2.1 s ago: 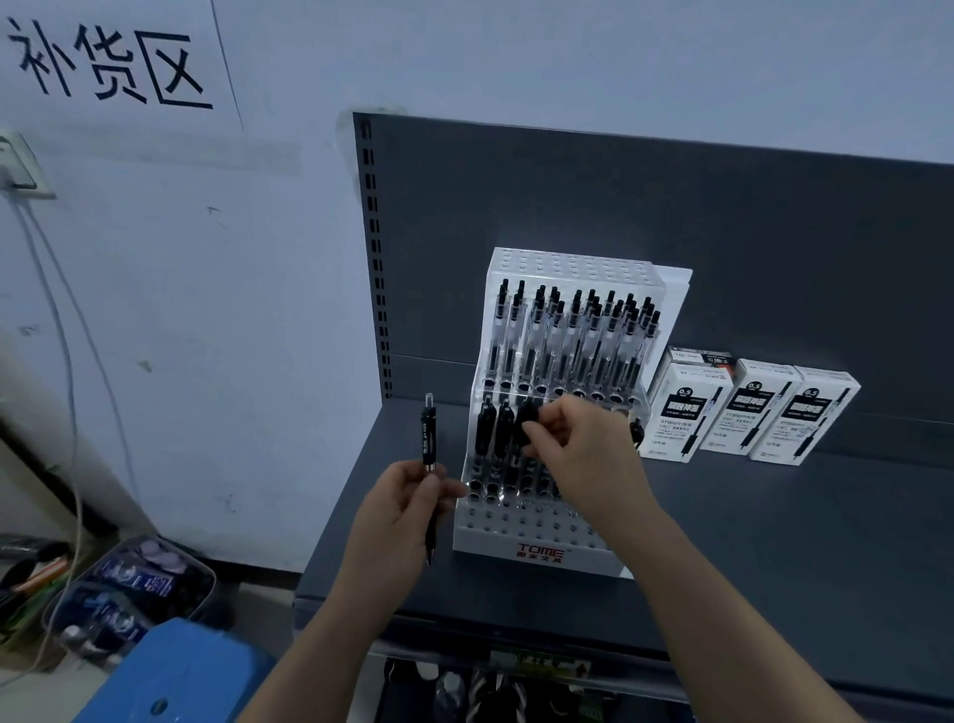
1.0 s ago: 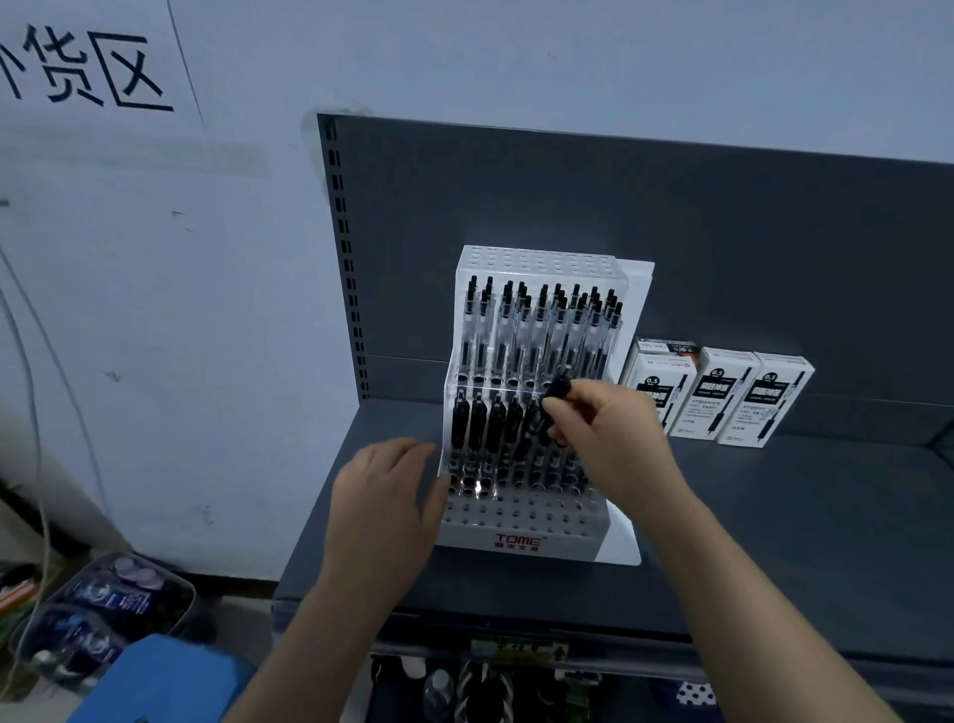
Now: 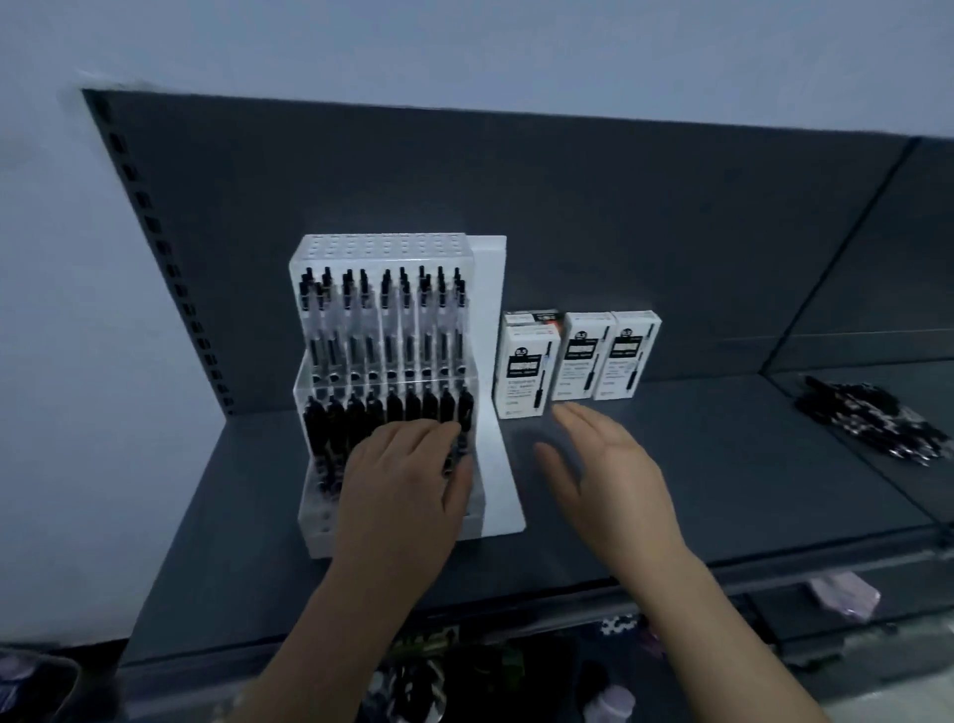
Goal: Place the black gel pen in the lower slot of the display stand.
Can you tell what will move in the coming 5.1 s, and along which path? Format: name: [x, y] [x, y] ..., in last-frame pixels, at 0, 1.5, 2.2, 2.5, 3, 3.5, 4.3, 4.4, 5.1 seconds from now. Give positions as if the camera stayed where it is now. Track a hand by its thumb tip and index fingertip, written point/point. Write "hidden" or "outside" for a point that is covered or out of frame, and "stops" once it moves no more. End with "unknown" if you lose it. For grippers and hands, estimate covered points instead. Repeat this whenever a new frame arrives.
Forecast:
bunch of black gel pens: hidden hidden [878, 420] [877, 414] [884, 423] [890, 414] [859, 413] [826, 433] [544, 519]
bunch of black gel pens: hidden hidden [927, 418] [926, 416] [942, 423] outside [893, 388] [864, 401] [609, 454]
left hand: [460, 464]/[448, 439] [901, 402]/[862, 395] [887, 400]/[867, 418] [884, 400]/[872, 416] [890, 409]/[887, 419] [896, 407]/[892, 417] [871, 416]/[878, 444] [838, 432]/[844, 466] [581, 505]/[569, 530]
right hand: [542, 451]/[556, 415] outside [909, 405]/[900, 401] [909, 403]/[915, 406] [918, 390]/[917, 402] [922, 409]/outside [874, 371]/[897, 384] [841, 382]/[868, 397] [585, 427]/[601, 457]

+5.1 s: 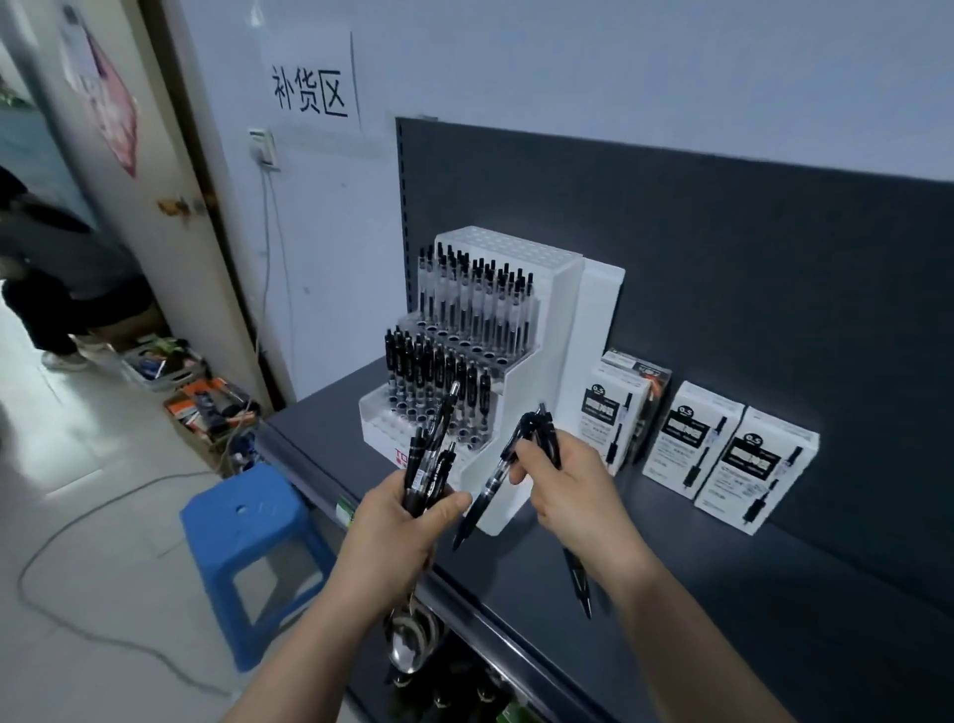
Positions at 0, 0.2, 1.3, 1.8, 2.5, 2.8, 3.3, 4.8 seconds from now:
bunch of black gel pens: [425, 471] [409, 444] [359, 375] [356, 369] [350, 361] [350, 361] [360, 374] [376, 389]
bunch of black gel pens: [529, 477] [488, 434] hidden hidden hidden hidden hidden hidden
black gel pen: hidden hidden [447, 384] [433, 358] [433, 357] [439, 380] hidden hidden
left hand: [465, 490]/[443, 500] [445, 460]/[430, 464] [375, 393]/[374, 392] [371, 384]/[368, 382] [366, 377]/[361, 375] [365, 380]/[363, 378] [376, 398]/[372, 395] [390, 419]/[384, 408]
right hand: [521, 438]/[518, 472] [469, 404]/[468, 432] [457, 353]/[438, 347] [440, 361]/[433, 348] [438, 344]/[438, 361] [432, 373]/[439, 400] [397, 358]/[400, 361] [414, 368]/[414, 370]

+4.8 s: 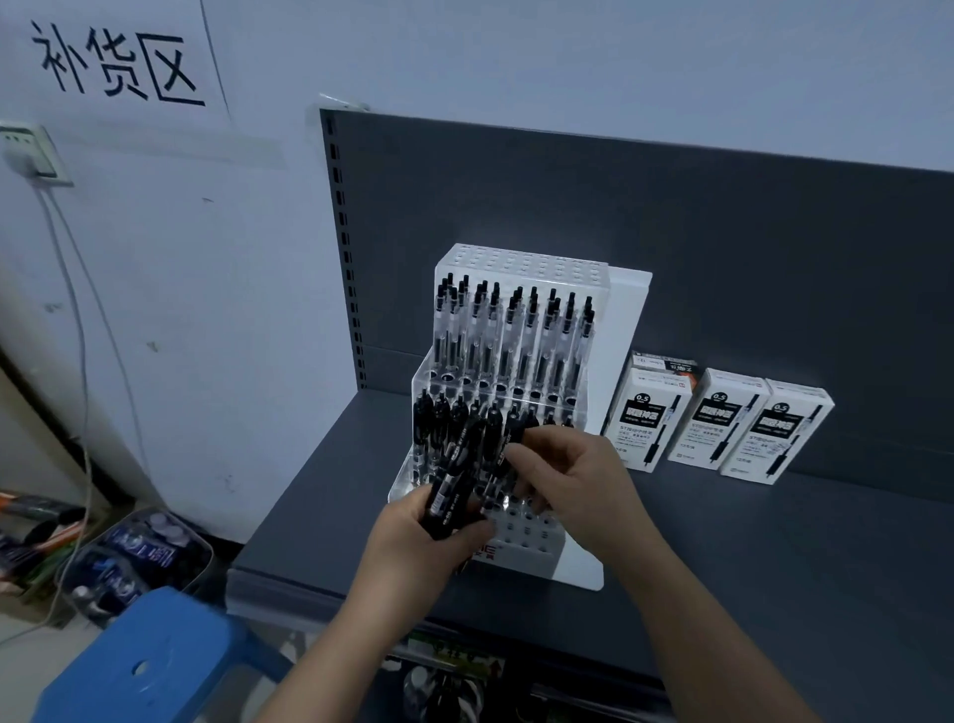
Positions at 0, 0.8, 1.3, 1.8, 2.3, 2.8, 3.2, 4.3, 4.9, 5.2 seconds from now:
bunch of black gel pens: [452, 486] [411, 489] [440, 501] [443, 496] [446, 493] [433, 480] [439, 482] [424, 468] [419, 486] [433, 488]
black gel pen: [502, 465] [536, 446] [538, 453] [534, 454] hidden hidden hidden hidden hidden hidden
black gel pen: hidden hidden hidden hidden hidden [598, 436] [551, 452] hidden hidden hidden
black gel pen: hidden hidden hidden hidden hidden hidden hidden [586, 443] [563, 461] hidden
left hand: [489, 520]/[476, 509] [438, 474]/[443, 511] [469, 499]/[483, 506] [467, 490]/[483, 494] [483, 495]/[495, 508] [461, 473]/[486, 476] [464, 484]/[478, 489] [439, 481]/[449, 507] [433, 492]/[446, 523] [445, 511]/[460, 528]
right hand: [508, 448]/[504, 450] [542, 415]/[559, 446] [531, 428]/[558, 456] [530, 428]/[567, 454] [518, 448]/[525, 479] [618, 415]/[611, 425] [555, 430]/[566, 453] [612, 422]/[616, 448] [566, 449]/[591, 485] [488, 459]/[494, 469]

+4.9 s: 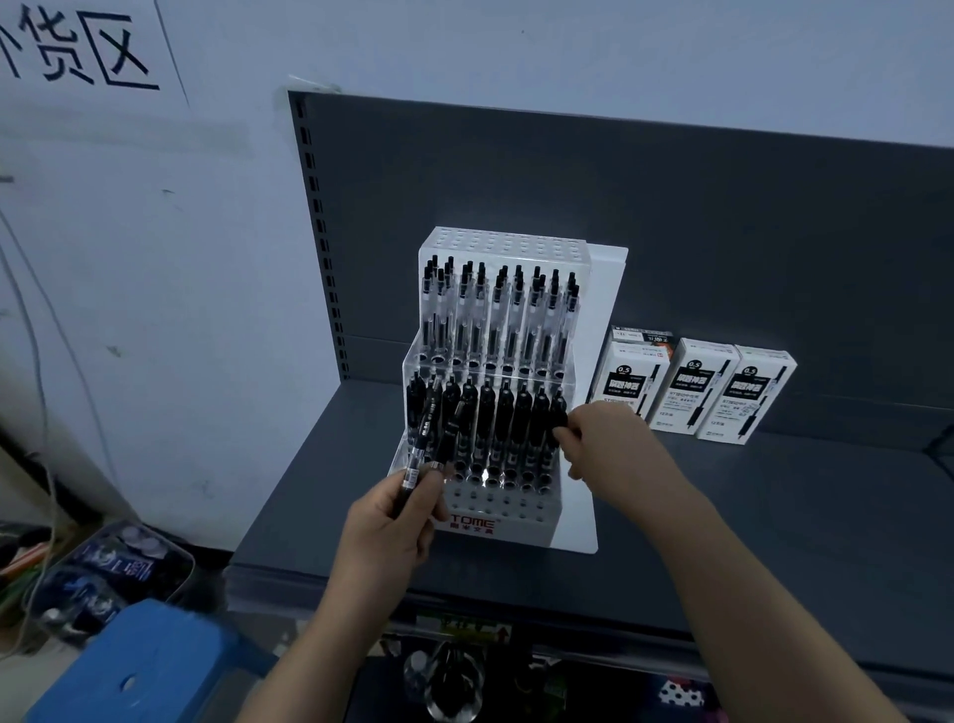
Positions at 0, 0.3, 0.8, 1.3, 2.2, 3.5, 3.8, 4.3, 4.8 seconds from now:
black gel pen: hidden hidden [439, 443] [428, 411] hidden hidden hidden hidden hidden
black gel pen: hidden hidden [388, 465] [327, 462] [398, 463] hidden hidden hidden hidden
left hand: [434, 469]/[448, 499] [447, 487]/[462, 502] [407, 482]/[424, 502] [347, 466]/[369, 474] [394, 482]/[411, 491] [427, 473]/[427, 463] [601, 475]/[587, 462] outside outside
right hand: [557, 421]/[583, 453] [487, 433]/[491, 443] [450, 433]/[445, 417] [446, 390]/[450, 389] [407, 421]/[405, 422] [498, 438]/[497, 428] [676, 489]/[684, 459] outside outside

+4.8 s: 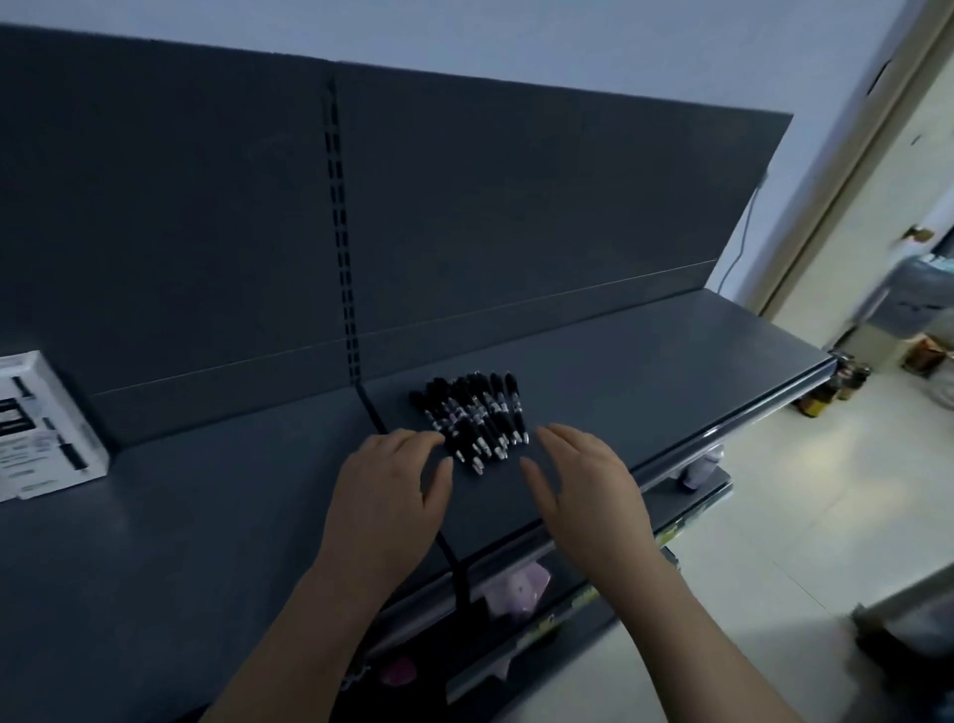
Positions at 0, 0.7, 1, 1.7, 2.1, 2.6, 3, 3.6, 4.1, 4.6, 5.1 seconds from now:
bunch of black gel pens: hidden [462, 417] [466, 416] [458, 408] [458, 402] [421, 389] [138, 527] outside outside hidden hidden
bunch of black gel pens: hidden [519, 400] [514, 398] [523, 397] [536, 383] [499, 373] [316, 449] outside outside outside outside
left hand: [447, 456]/[440, 437] [484, 397]/[444, 403] [477, 395]/[443, 403] [460, 404]/[451, 410] [460, 388]/[463, 409] [428, 380]/[435, 408] [174, 519]/[192, 559] outside outside outside outside
right hand: [523, 463]/[535, 438] [510, 385]/[523, 388] [497, 384]/[504, 359] [509, 389]/[520, 383] [513, 357]/[528, 374] [479, 349]/[475, 368] [280, 420]/[285, 450] outside outside outside outside

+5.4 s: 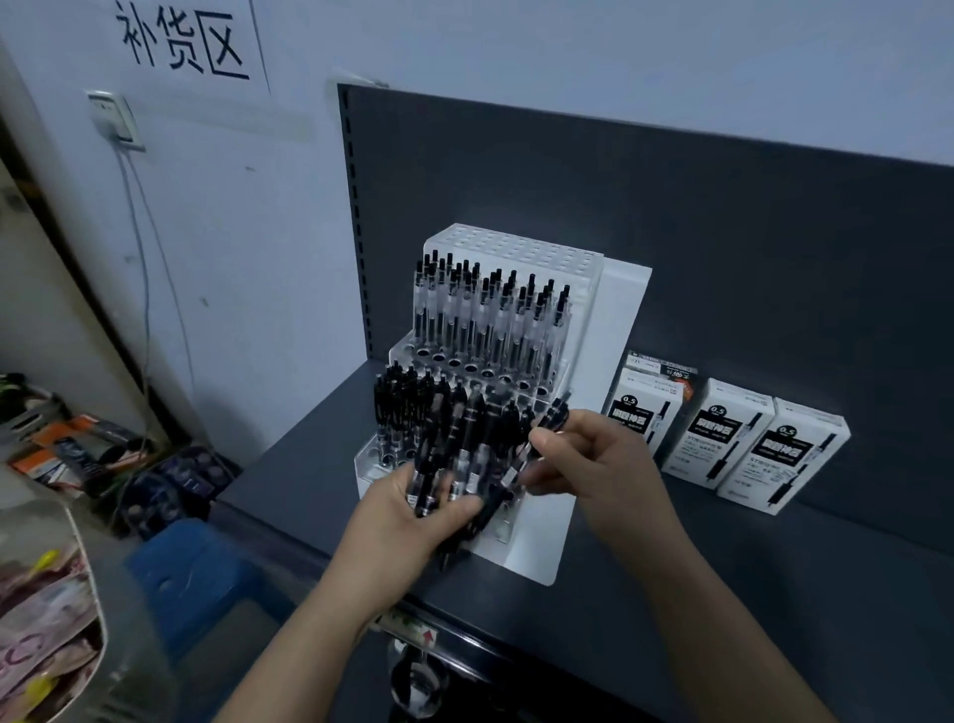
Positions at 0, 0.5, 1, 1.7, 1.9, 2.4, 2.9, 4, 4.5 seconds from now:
bunch of black gel pens: [447, 474] [323, 433] [310, 438] [367, 469] [332, 459] [334, 457] [343, 450] [337, 453] [379, 463]
black gel pen: [522, 462] [432, 412] [415, 426] hidden hidden hidden hidden hidden hidden
black gel pen: hidden hidden hidden [419, 460] [464, 411] [440, 435] hidden hidden hidden
black gel pen: hidden hidden hidden hidden hidden hidden [404, 440] [447, 433] hidden
left hand: [479, 498]/[463, 482] [357, 447]/[342, 450] [348, 449]/[329, 459] [402, 479]/[393, 494] [370, 469]/[365, 484] [365, 460]/[359, 478] [384, 475]/[371, 472] [358, 452]/[365, 460] [395, 468]/[410, 483]
right hand: [534, 433]/[537, 450] [446, 394]/[447, 414] [412, 413]/[431, 439] [433, 420]/[445, 414] [472, 396]/[479, 378] [429, 414]/[447, 436] [420, 414]/[418, 421] [440, 421]/[456, 455] [440, 434]/[435, 406]

